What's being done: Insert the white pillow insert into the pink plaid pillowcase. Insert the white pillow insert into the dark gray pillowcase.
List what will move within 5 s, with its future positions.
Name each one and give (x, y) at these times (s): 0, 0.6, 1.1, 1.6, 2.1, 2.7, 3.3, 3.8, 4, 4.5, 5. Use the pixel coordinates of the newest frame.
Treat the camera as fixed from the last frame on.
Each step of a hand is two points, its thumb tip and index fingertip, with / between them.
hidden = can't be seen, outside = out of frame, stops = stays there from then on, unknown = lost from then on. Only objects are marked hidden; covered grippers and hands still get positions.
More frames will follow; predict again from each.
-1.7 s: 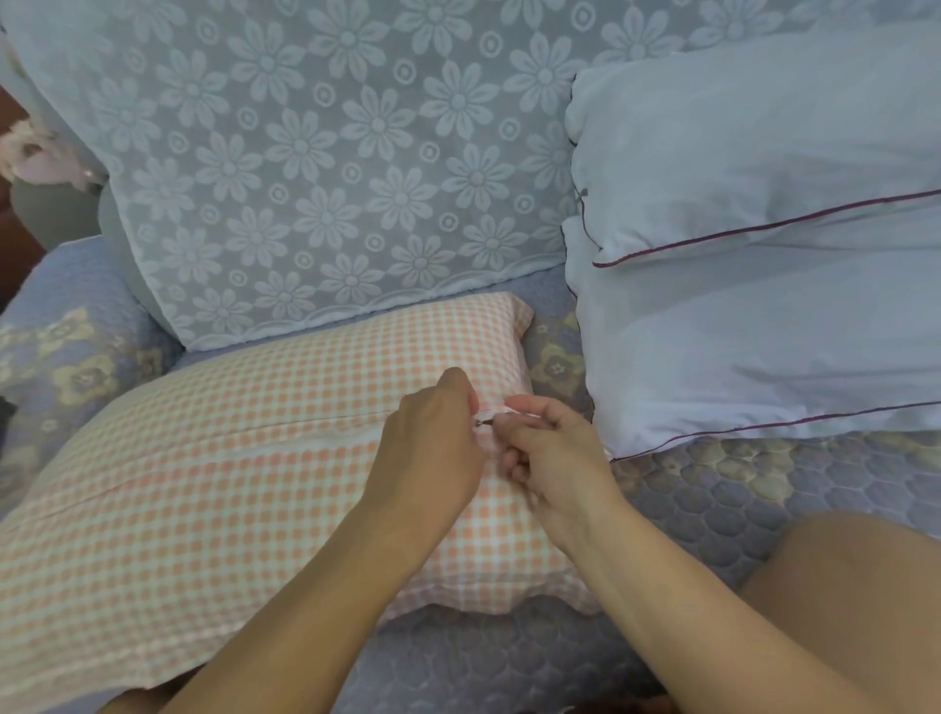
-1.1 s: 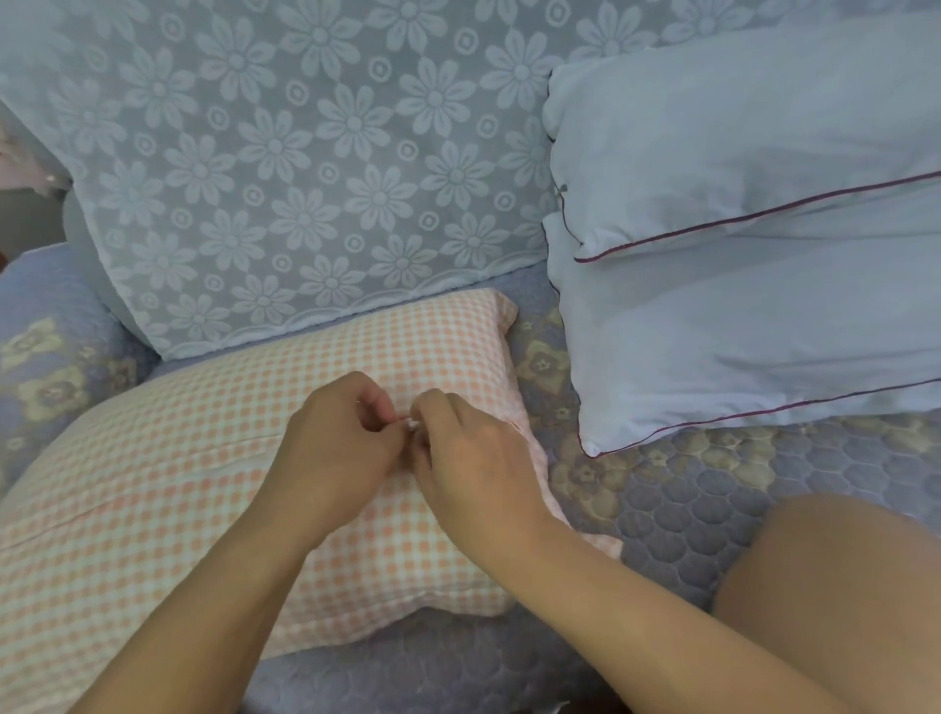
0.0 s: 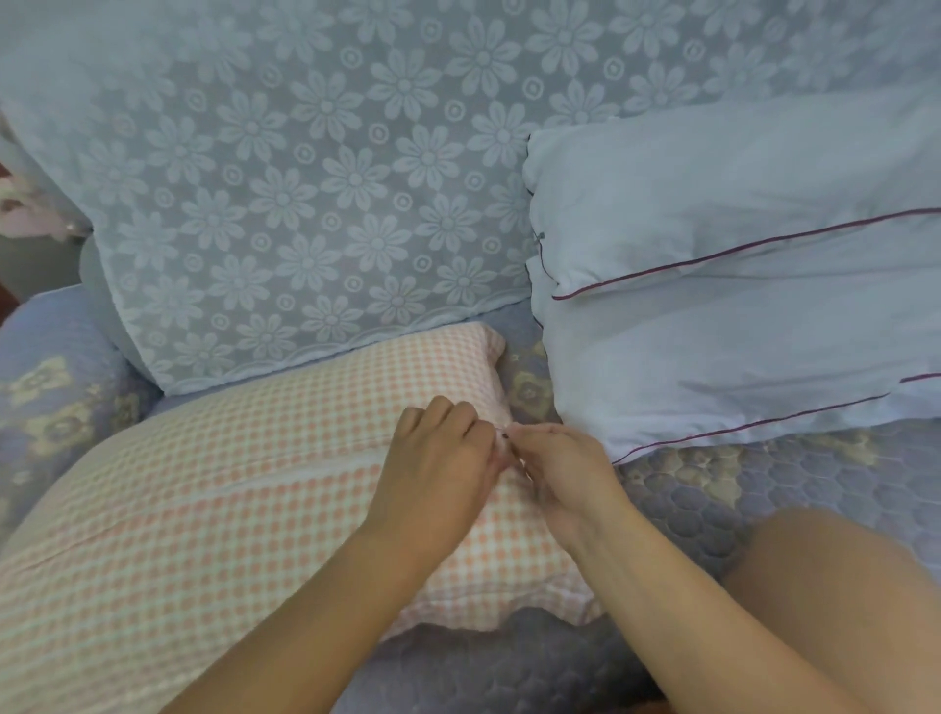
pink plaid pillow: (272, 508) (300, 492) (304, 493) (302, 495) (297, 491) (285, 516) (286, 539) (266, 507) (199, 412) (256, 440) (344, 472)
white pillow insert with red piping: (743, 184) (743, 184) (743, 184) (743, 184) (743, 184) (743, 184) (743, 184) (743, 184) (743, 184) (743, 184) (782, 180)
left hand: (497, 446)/(479, 453) (495, 432)/(473, 442) (462, 442)/(463, 437) (460, 452)/(467, 442) (436, 459)/(457, 429) (167, 520)/(175, 500) (29, 628)/(42, 620) (122, 633)/(110, 570) (9, 435)/(10, 431) (374, 348)/(365, 302) (455, 368)/(430, 335)
right hand: (504, 437)/(503, 437) (499, 434)/(500, 436) (530, 455)/(527, 465) (519, 469)/(513, 478) (534, 470)/(536, 470) (443, 475)/(428, 444) (395, 502)/(394, 491) (398, 506)/(343, 473) (354, 354)/(323, 321) (476, 341)/(469, 328) (758, 167)/(731, 211)

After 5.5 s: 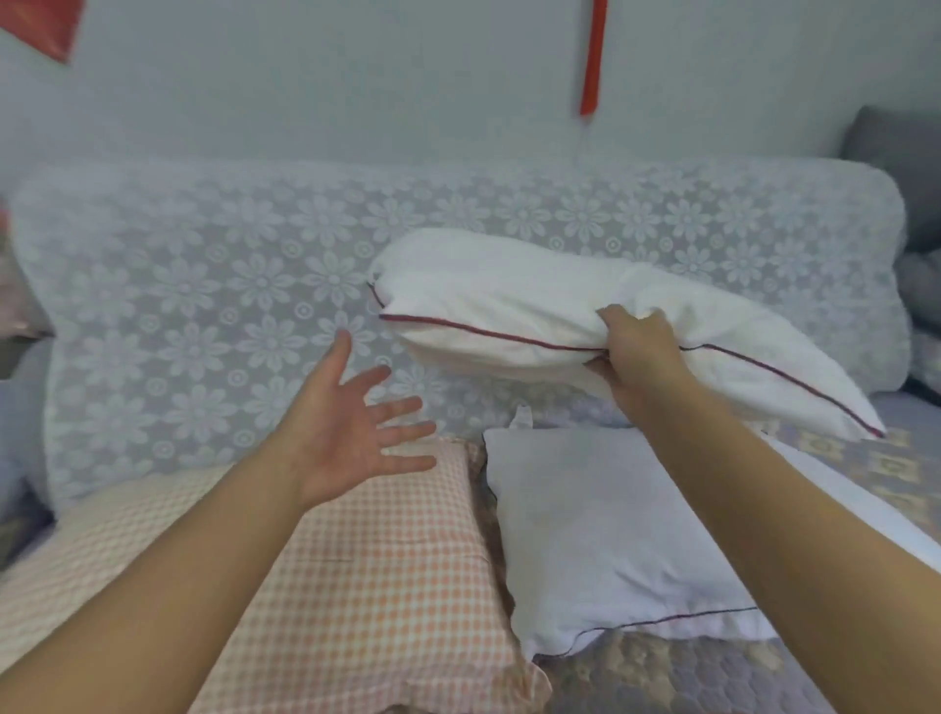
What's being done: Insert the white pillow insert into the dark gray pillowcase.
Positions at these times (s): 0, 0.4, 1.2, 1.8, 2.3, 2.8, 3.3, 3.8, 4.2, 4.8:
white pillow insert with red piping: (603, 317) (339, 489) (209, 466) stops
dark gray pillowcase: outside outside outside outside (266, 358) (400, 482) (396, 451) (298, 324) (354, 389) outside
left hand: (351, 330)/(400, 366) (115, 613)/(139, 616) outside outside (28, 130)/(106, 85) (318, 640)/(307, 497) (305, 516)/(331, 504) (125, 335)/(161, 341) outside/(39, 495) (280, 383)/(285, 393)
right hand: (604, 305)/(623, 302) (324, 563)/(322, 586) (68, 605)/(100, 554) (1, 364)/(42, 267) (383, 156)/(394, 199) (507, 425)/(516, 424) (507, 414)/(529, 420) (261, 531)/(301, 540) (303, 586)/(318, 591) outside

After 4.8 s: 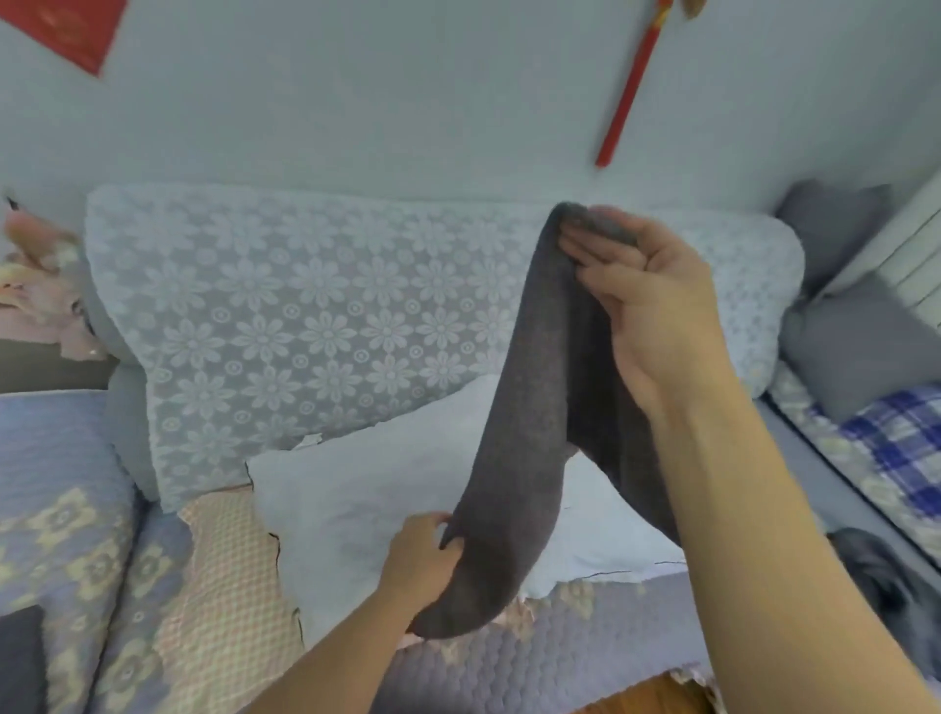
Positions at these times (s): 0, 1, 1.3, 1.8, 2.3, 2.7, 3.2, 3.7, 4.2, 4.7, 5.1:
dark gray pillowcase: (537, 420) (477, 526) (458, 501) (441, 500) (451, 491) (419, 483) (401, 463) (433, 446) (427, 448) (390, 504) (370, 521)
left hand: (462, 535)/(448, 523) (406, 640)/(389, 635) (385, 578)/(375, 578) (389, 506)/(397, 500) (469, 448)/(468, 459) (309, 500)/(282, 508) (302, 413)/(336, 430) (340, 415)/(370, 421) (367, 500)/(361, 483) (213, 503)/(210, 491) (209, 535)/(211, 527)
right hand: (588, 289)/(586, 221) (595, 526)/(594, 527) (507, 480)/(499, 459) (524, 457)/(535, 467) (531, 470)/(506, 439) (600, 393)/(597, 372) (555, 411)/(557, 394) (357, 452)/(352, 433) (376, 476)/(369, 478) (546, 411)/(545, 422) (514, 413)/(510, 423)

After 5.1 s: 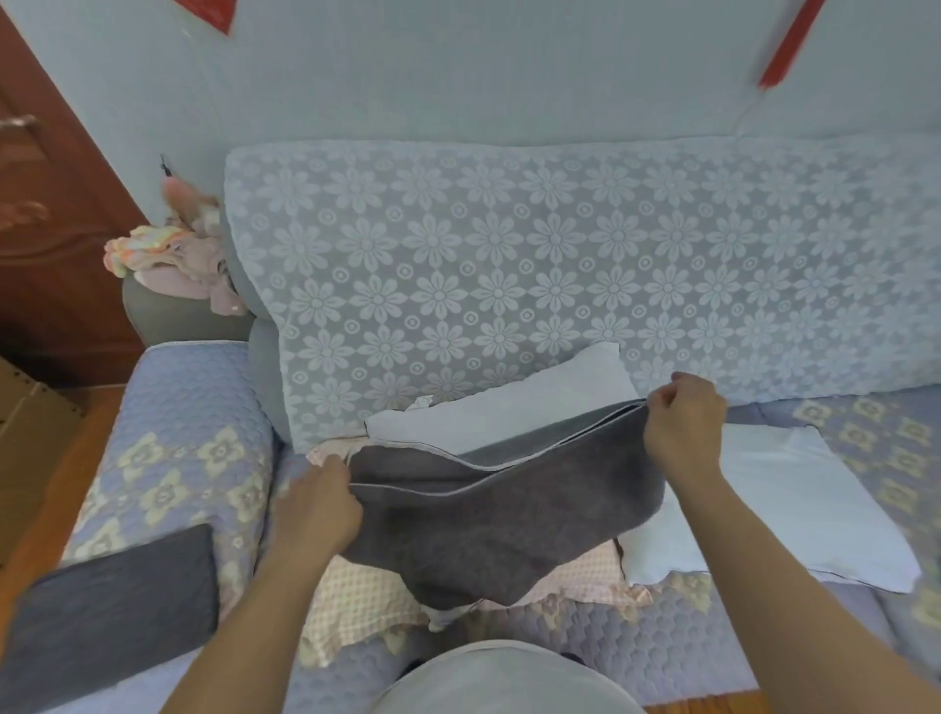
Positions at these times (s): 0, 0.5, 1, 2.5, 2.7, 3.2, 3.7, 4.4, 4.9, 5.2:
dark gray pillowcase: (500, 508) (574, 507) (535, 492) (529, 467) (523, 458) (499, 372) (508, 293) (488, 349) (473, 373) (445, 393)
left hand: (341, 496)/(342, 488) (492, 538)/(459, 456) (449, 476)/(445, 477) (407, 534)/(407, 510) (420, 526)/(426, 507) (436, 213)/(407, 238) (406, 77)/(436, 91) (493, 245)/(498, 248) (482, 301)/(471, 303) (417, 317)/(416, 322)
right hand: (659, 398)/(652, 409) (724, 373)/(716, 370) (696, 341)/(685, 344) (435, 534)/(429, 483) (487, 472)/(474, 457) (501, 269)/(532, 247) (600, 100)/(593, 114) (537, 249)/(519, 249) (487, 277)/(478, 279) (433, 302)/(428, 308)

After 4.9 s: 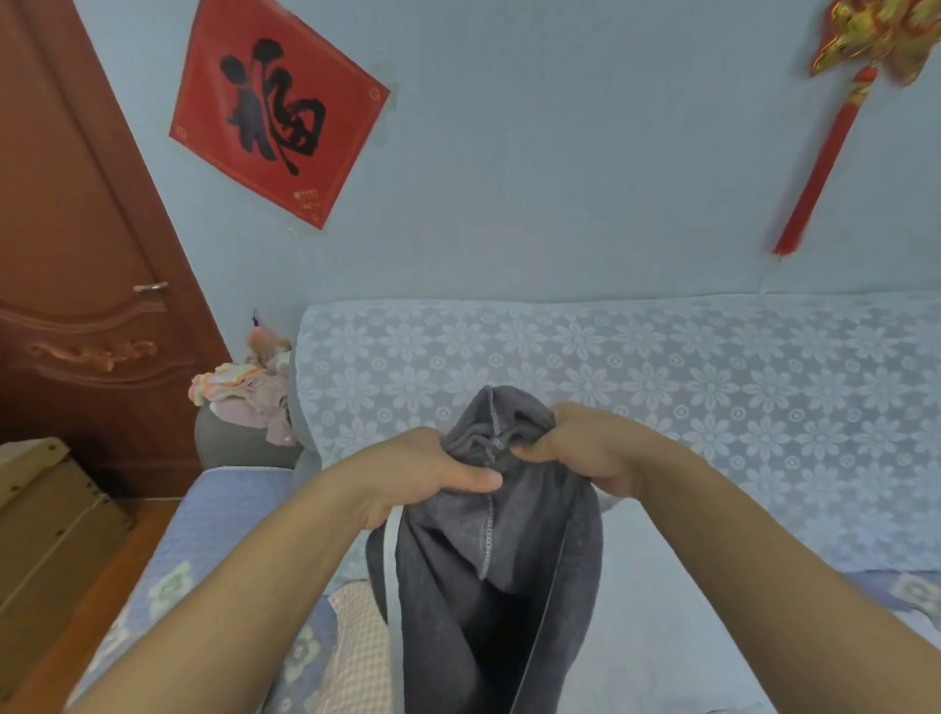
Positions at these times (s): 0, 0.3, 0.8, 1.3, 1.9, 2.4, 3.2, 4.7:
white pillow insert with red piping: (640, 626) (640, 626) (640, 626) (532, 586) (553, 602) (578, 673) (697, 566) (730, 607)
dark gray pillowcase: (493, 552) (465, 569) (341, 624) (293, 668) (369, 604) (375, 616) (432, 563) (484, 599)
left hand: (503, 481)/(494, 479) (443, 488)/(442, 492) (192, 509)/(184, 514) (284, 662)/(286, 676) (413, 591)/(413, 590) (439, 619)/(433, 603) (449, 497)/(456, 491) (504, 483)/(533, 475)
right hand: (509, 454)/(502, 452) (459, 475)/(455, 476) (448, 544)/(451, 527) (445, 635)/(462, 614) (483, 554)/(495, 579) outside/(488, 686) (625, 513)/(626, 483) (542, 454)/(542, 454)

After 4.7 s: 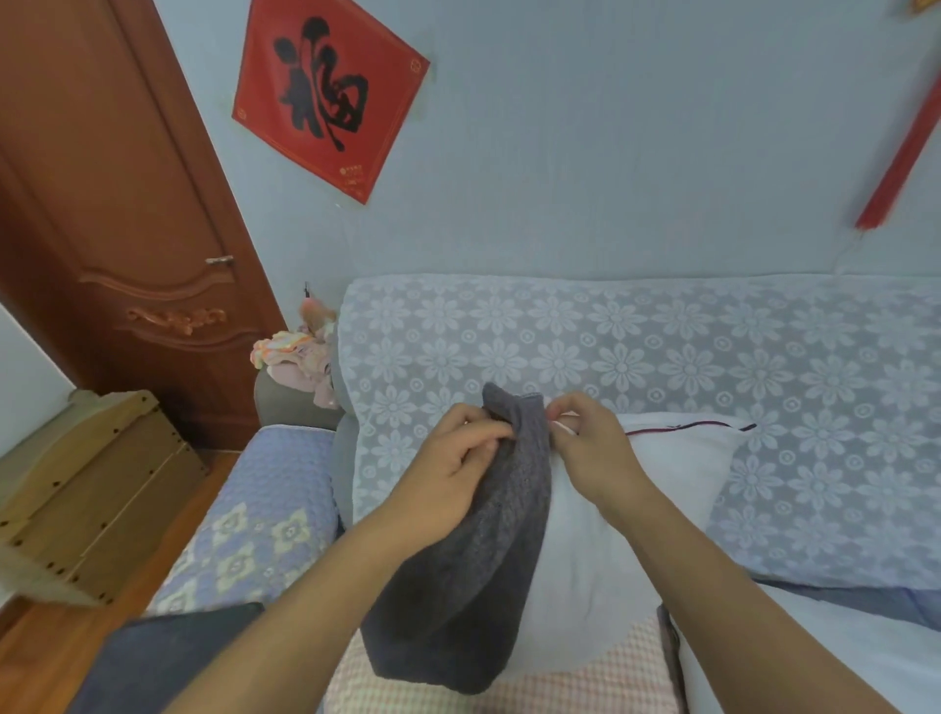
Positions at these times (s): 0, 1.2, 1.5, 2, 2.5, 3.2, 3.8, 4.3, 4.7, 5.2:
white pillow insert with red piping: (595, 537) (615, 550) (615, 553) (615, 547) (601, 549) (605, 555) (583, 527) (601, 547) (601, 550) (496, 544)
dark gray pillowcase: (470, 552) (521, 531) (521, 532) (528, 519) (515, 531) (513, 549) (502, 450) (522, 476) (523, 480) (464, 428)
left hand: (498, 447)/(524, 441) (518, 469)/(512, 434) (505, 448)/(519, 437) (511, 503)/(513, 513) (491, 438)/(484, 418) (528, 480)/(526, 441) (440, 363)/(450, 351) (435, 415)/(451, 398) (438, 408)/(449, 395) (412, 386)/(392, 348)
right hand: (544, 424)/(543, 424) (606, 407)/(631, 422) (596, 412)/(625, 426) (605, 405)/(616, 418) (580, 408)/(594, 421) (583, 420)/(592, 430) (661, 360)/(669, 364) (702, 382)/(697, 398) (695, 381)/(688, 411) (590, 415)/(553, 426)

